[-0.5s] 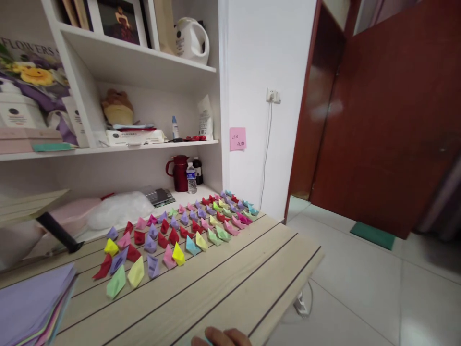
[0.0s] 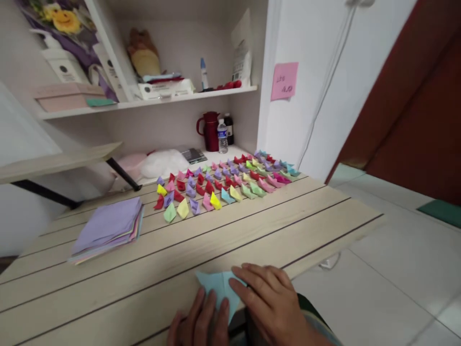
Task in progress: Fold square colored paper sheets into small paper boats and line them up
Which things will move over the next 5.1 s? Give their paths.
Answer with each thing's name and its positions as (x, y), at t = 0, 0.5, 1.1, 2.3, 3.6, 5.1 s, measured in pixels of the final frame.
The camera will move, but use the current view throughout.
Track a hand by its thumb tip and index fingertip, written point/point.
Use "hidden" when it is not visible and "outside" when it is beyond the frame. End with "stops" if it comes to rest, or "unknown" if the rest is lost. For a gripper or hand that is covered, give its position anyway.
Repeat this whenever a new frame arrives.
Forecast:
light blue folded paper: hidden (228, 289) (195, 256) (192, 259) (197, 259) (213, 288)

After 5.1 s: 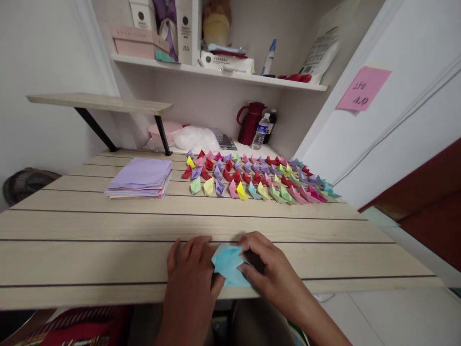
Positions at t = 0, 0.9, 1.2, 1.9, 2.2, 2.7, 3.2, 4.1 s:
light blue folded paper: (230, 264) (242, 259) (242, 268) (249, 276) (249, 274) (252, 273) (247, 269) (250, 266)
left hand: (214, 269)/(220, 252) (224, 265)/(233, 259) (218, 266)/(230, 261) (213, 270)/(231, 259) (222, 274)/(238, 254) (246, 286)/(244, 269) (241, 290)/(252, 271) (238, 291)/(244, 265)
right hand: (245, 265)/(238, 258) (248, 257)/(231, 216) (252, 258)/(246, 251) (262, 267)/(245, 262) (264, 273)/(247, 267) (259, 268)/(256, 267) (254, 260)/(256, 261) (277, 287)/(266, 263)

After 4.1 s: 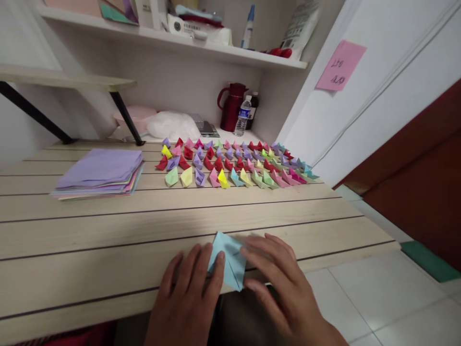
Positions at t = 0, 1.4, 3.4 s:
light blue folded paper: (229, 260) (230, 266) (251, 258)
left hand: (217, 289)/(224, 259) (209, 287)/(233, 268) unknown
right hand: (256, 280)/(245, 257) (236, 255)/(236, 250) (259, 291)/(247, 268)

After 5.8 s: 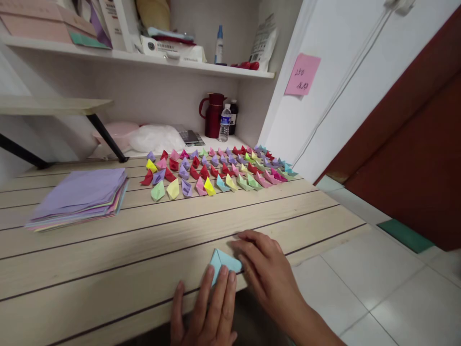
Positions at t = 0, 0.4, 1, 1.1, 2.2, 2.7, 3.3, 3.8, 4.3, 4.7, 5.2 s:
light blue folded paper: (224, 264) (221, 264) (221, 279) (220, 280) (200, 296) (205, 294) (200, 295) (205, 322) (210, 322) (210, 285) (213, 281)
right hand: (242, 257)/(228, 246) (250, 302)/(235, 278) (243, 298)/(227, 287) (243, 295)/(229, 286) (208, 305)/(216, 319) (210, 298)/(219, 312) (208, 314)/(220, 324) (209, 314)/(197, 282) (203, 329)/(198, 286) (224, 271)/(215, 277) (227, 271)/(214, 272)

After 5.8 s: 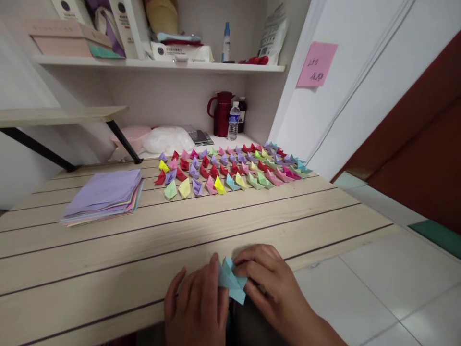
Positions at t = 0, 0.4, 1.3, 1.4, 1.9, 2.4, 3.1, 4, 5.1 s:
light blue folded paper: (232, 280) (234, 280) (240, 274) (240, 276) (237, 273) (240, 275) stops
left hand: (217, 282)/(219, 260) (214, 285)/(226, 278) (229, 295)/(240, 281) (230, 297)/(241, 281) (224, 281)/(232, 276) (223, 282)/(233, 275) (229, 279)/(233, 278) (225, 263)/(222, 262) (224, 290)/(236, 265)
right hand: (245, 275)/(234, 280) (247, 275)/(236, 280) (256, 277)/(240, 257) (259, 284)/(244, 267) (250, 274)/(244, 275) (250, 276)/(234, 266) (248, 272)/(248, 273) (243, 258)/(248, 257) (260, 283)/(241, 264)

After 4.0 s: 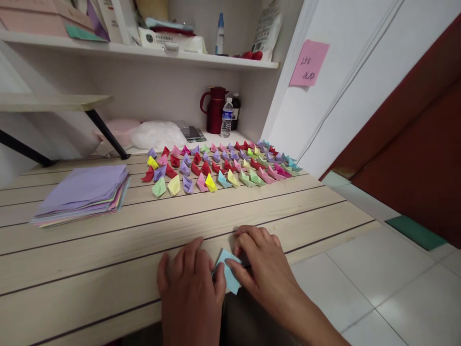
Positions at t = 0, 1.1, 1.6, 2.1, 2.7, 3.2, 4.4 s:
light blue folded paper: (229, 270) (229, 274) (244, 289) (232, 282) (216, 283) (217, 282) (212, 280)
left hand: (214, 263)/(211, 262) (211, 291)/(225, 265) (220, 321)/(204, 276) (216, 286)/(215, 300) (203, 264)/(206, 269) (204, 300)/(208, 280) (206, 285)/(205, 291)
right hand: (232, 257)/(237, 256) (249, 282)/(230, 263) (244, 302)/(244, 314) (244, 296)/(234, 280) (237, 293)/(221, 273) (237, 287)/(223, 274) (226, 267)/(232, 275)

